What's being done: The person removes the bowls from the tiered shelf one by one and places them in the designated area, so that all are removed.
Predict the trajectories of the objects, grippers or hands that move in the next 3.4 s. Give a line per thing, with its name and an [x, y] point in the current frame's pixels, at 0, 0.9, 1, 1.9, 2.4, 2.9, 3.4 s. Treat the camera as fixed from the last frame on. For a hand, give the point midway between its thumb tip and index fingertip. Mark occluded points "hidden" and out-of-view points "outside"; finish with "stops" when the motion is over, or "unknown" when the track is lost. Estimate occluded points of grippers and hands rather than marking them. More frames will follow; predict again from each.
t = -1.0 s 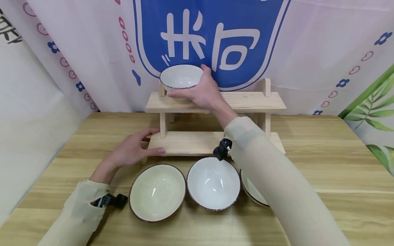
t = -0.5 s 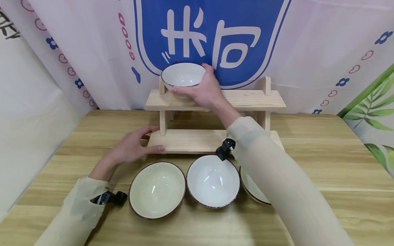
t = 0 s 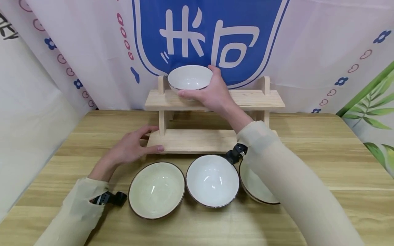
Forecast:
white floral bowl with dark rim: [190, 80] [209, 90] [212, 91] [260, 107] [289, 126] [313, 146] [319, 160]
right hand: [190, 77] [210, 87] [212, 88] [259, 105] [290, 127] [313, 148] [320, 161]

